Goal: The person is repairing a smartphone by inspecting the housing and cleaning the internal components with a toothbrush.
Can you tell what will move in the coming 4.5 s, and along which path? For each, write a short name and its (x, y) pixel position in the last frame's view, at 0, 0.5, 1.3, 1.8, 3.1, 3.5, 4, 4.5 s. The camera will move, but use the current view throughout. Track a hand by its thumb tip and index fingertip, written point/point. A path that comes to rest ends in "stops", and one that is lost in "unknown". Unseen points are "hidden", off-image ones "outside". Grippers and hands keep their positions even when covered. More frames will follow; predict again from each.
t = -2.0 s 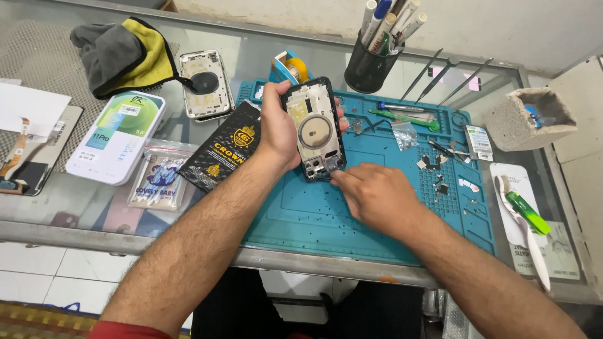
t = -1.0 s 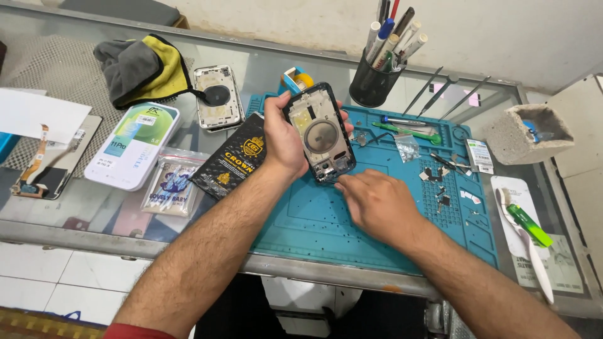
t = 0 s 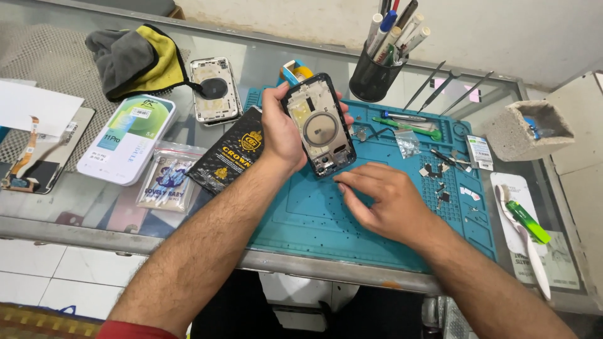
black smartphone housing: (318, 126) (322, 132) (326, 140) (323, 140) (318, 137) (316, 130) (317, 128) (317, 125)
left hand: (293, 87)/(338, 92) (304, 89)/(344, 99) (316, 96)/(351, 108) (312, 95)/(347, 108) (301, 91)/(338, 102) (292, 86)/(337, 91) (286, 84)/(336, 91) (292, 87)/(335, 87)
right hand: (339, 185)/(330, 180) (335, 203)/(330, 201) (348, 187)/(336, 181) (345, 191)/(334, 188) (341, 191)/(332, 187) (347, 188)/(336, 183) (342, 185)/(333, 178) (340, 181)/(333, 173)

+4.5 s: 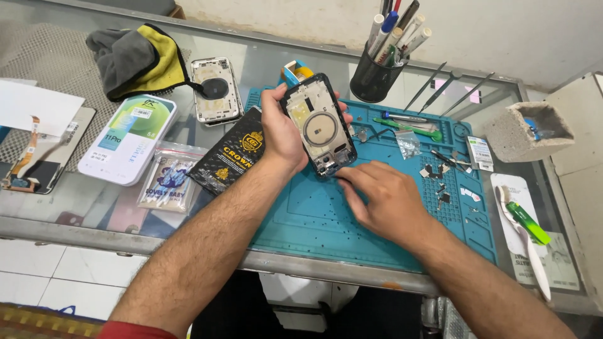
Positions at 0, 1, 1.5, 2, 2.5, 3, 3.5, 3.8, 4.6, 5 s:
black smartphone housing: (318, 125) (328, 139) (342, 142) (343, 144) (347, 145) (345, 145) (342, 144) (330, 136) (325, 140) (323, 136)
thin black pry tool: hidden (379, 168) hidden hidden hidden (388, 156) (382, 159) (373, 173) hidden hidden
left hand: (294, 88)/(336, 88) (318, 89)/(356, 109) (374, 143)/(371, 127) (371, 134)/(371, 131) (379, 134)/(369, 145) (375, 124)/(366, 142) (373, 129)/(369, 130) (334, 88)/(362, 106) (316, 90)/(349, 106) (306, 88)/(345, 105)
right hand: (341, 181)/(334, 174) (355, 161)/(353, 152) (375, 143)/(374, 136) (372, 142)/(372, 136) (373, 142)/(379, 134) (374, 142)/(381, 138) (372, 147)/(378, 144) (353, 164)/(353, 158) (339, 187)/(330, 186) (347, 188)/(333, 186)

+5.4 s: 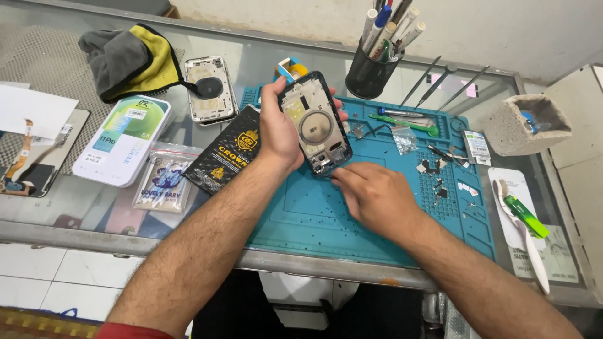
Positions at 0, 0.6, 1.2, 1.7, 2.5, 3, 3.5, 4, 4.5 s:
black smartphone housing: (316, 123) (317, 122) (316, 120) (317, 121) (313, 112) (311, 118) (326, 130) stops
thin black pry tool: hidden hidden (362, 179) (358, 194) (390, 169) (467, 211) (470, 244) stops
white and pink toothbrush: (525, 234) (525, 234) (525, 234) (525, 234) (525, 234) (525, 234) (523, 228) (489, 216) (379, 218)
left hand: (287, 79)/(337, 88) (285, 80)/(335, 84) (283, 79)/(335, 83) (286, 78)/(338, 85) (292, 66)/(329, 72) (293, 74)/(334, 81) (319, 95)/(356, 95) (352, 119)/(359, 130) (351, 115)/(360, 127)
right hand: (338, 179)/(334, 174) (338, 178)/(333, 174) (339, 169)/(332, 163) (340, 185)/(338, 189) (363, 163)/(357, 150) (439, 209)/(435, 194) (529, 247)/(541, 238) (462, 234)/(469, 223) (393, 227)/(386, 216)

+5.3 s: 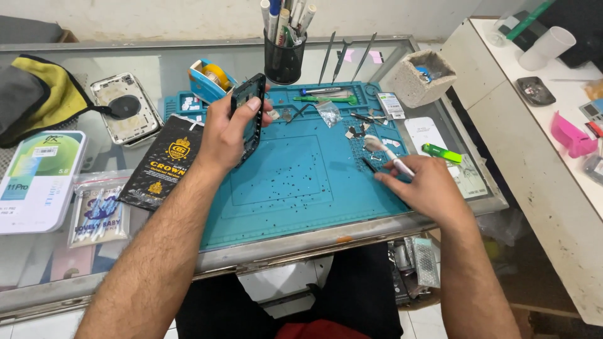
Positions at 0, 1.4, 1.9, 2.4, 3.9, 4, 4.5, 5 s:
black smartphone housing: (249, 116) (287, 151) (283, 149) (285, 150) (282, 146) stops
white and pink toothbrush: (399, 165) (369, 158) (330, 186) (315, 195) (313, 199) (337, 172) (322, 177) (308, 193)
left hand: (261, 98)/(277, 106) (297, 164)/(305, 129) (299, 161)/(302, 127) (287, 163)/(303, 131) (283, 161)/(298, 125) (291, 163)/(303, 127) stops
right hand: (385, 180)/(385, 170) (357, 173)/(369, 150) (325, 203)/(326, 180) (317, 203)/(306, 181) (315, 217)/(305, 191) (331, 188)/(331, 162) (320, 197)/(317, 168) (310, 210)/(300, 189)

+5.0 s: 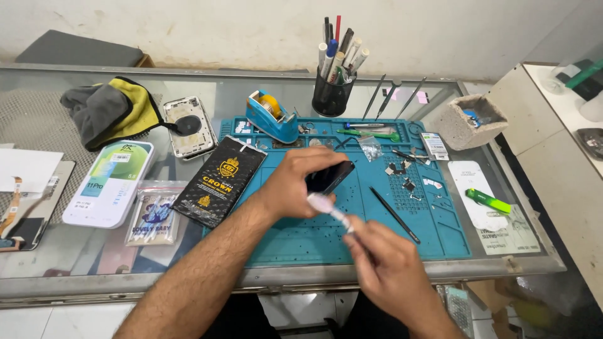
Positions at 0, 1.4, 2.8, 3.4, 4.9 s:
black smartphone housing: (330, 177) (326, 177) (327, 175) (296, 155) (348, 148)
white and pink toothbrush: (349, 226) (374, 200) (388, 202) (380, 197) (437, 176)
left hand: (338, 193)/(348, 161) (334, 186)/(348, 157) (336, 189)/(349, 157) (271, 124)/(315, 119) (317, 115)/(331, 154)
right hand: (348, 243)/(341, 221) (368, 214)/(368, 192) (380, 213)/(380, 188) (354, 218)/(363, 190) (405, 162)/(402, 161)

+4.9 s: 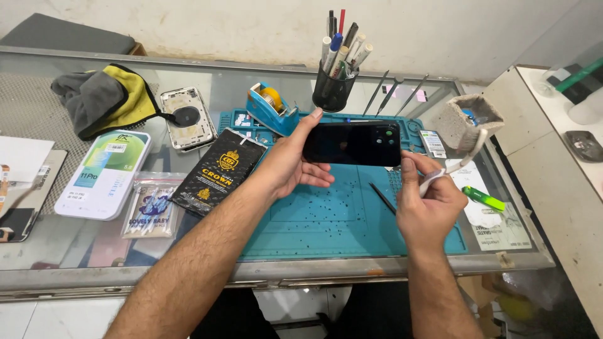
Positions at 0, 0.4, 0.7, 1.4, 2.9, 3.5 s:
black smartphone housing: (351, 143) (325, 108) (342, 116) (352, 129) (343, 134) (313, 149)
white and pink toothbrush: (443, 172) (395, 173) (455, 175) (477, 194) stops
black Crown pouch: (219, 173) (219, 173) (219, 173) (219, 173) (265, 166) (275, 166)
left hand: (323, 109)/(333, 150) (284, 93)/(307, 120) (327, 127)/(307, 103) (354, 170)/(332, 100) (280, 192)/(268, 130) (298, 193)/(277, 130)
right hand: (408, 159)/(405, 157) (374, 190)/(385, 169) (459, 180)/(461, 180) (380, 129)/(374, 116) (371, 130)/(373, 109) (315, 183)/(315, 147)

